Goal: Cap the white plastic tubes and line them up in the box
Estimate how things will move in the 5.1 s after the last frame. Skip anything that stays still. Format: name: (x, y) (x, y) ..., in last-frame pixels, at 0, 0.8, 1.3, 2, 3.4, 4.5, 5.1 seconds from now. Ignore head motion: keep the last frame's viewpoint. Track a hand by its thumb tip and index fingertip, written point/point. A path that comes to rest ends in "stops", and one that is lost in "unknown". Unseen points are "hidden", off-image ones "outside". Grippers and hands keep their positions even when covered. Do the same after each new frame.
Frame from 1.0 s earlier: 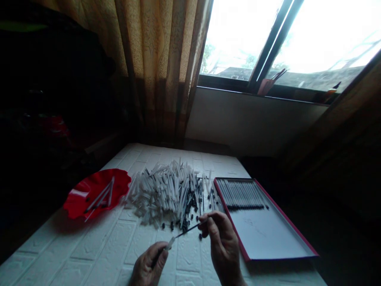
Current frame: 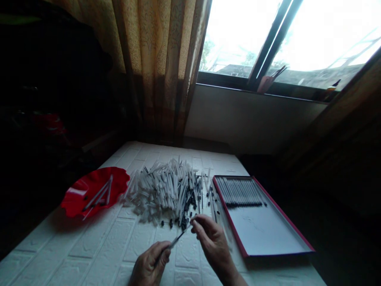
white translucent pen tube: (169, 247) (196, 238) (196, 241) (188, 246) (186, 255) (187, 251) (189, 247)
small black end cap: hidden hidden (168, 228) (174, 235) (171, 252) stops
left hand: (170, 254)/(173, 249) (158, 224)/(166, 221) (168, 232)/(170, 232) (175, 236)/(173, 233) (169, 253)/(172, 253) (170, 252)/(170, 251) (171, 252)/(170, 251)
right hand: (193, 222)/(190, 222) (196, 251)/(191, 251) (202, 253)/(195, 248) (198, 259)/(191, 253) (200, 260)/(197, 260) (203, 247)/(202, 256) (205, 246)/(200, 242)

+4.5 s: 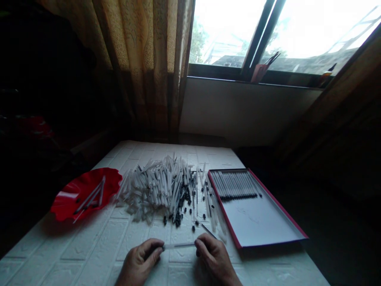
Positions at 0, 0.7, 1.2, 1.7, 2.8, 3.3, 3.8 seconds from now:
white translucent pen tube: (180, 245) (182, 241) (188, 244) (208, 253) (238, 255) (207, 256) (175, 257)
small black end cap: (163, 247) (163, 247) (173, 251) (193, 261) hidden hidden hidden
clear pen cap: hidden hidden hidden hidden hidden (175, 235) (165, 244)
right hand: (195, 241)/(195, 249) (197, 240)/(193, 236) (204, 233)/(200, 239) (221, 239)/(216, 242) (240, 248)/(227, 241) unknown

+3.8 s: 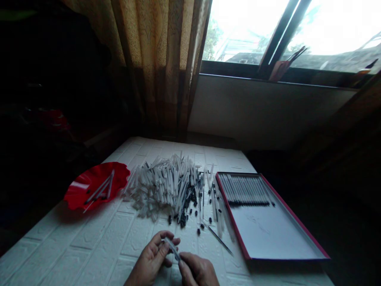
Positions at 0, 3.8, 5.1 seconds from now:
right hand: (177, 261)/(171, 266) (177, 212)/(175, 200) (190, 227)/(185, 230)

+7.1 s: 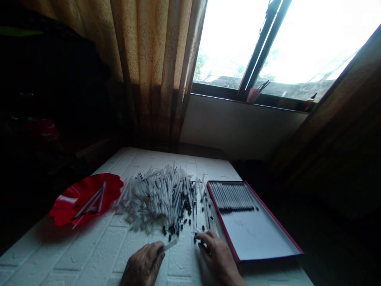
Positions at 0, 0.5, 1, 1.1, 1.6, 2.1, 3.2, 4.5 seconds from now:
white translucent pen tube: (166, 247) (167, 249) (169, 250) (169, 251) (166, 247) (168, 248) (170, 251) (173, 253)
small black end cap: (196, 238) (187, 247) (181, 247) (181, 247) (189, 246) (189, 244) (181, 247) hidden
right hand: (204, 244)/(195, 240) (188, 243)/(187, 247) (180, 245)/(180, 246) (180, 247)/(180, 247) (190, 246)/(186, 242) (190, 243)/(186, 237) (183, 249)/(179, 251) (184, 252)/(180, 248)

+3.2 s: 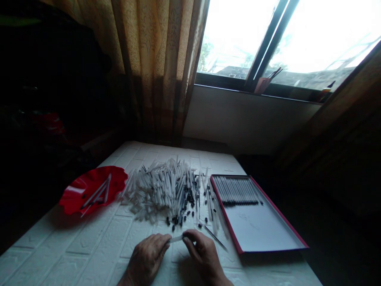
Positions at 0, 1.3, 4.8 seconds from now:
left hand: (167, 248)/(172, 240) (169, 249)/(173, 242) (123, 210)/(124, 206)

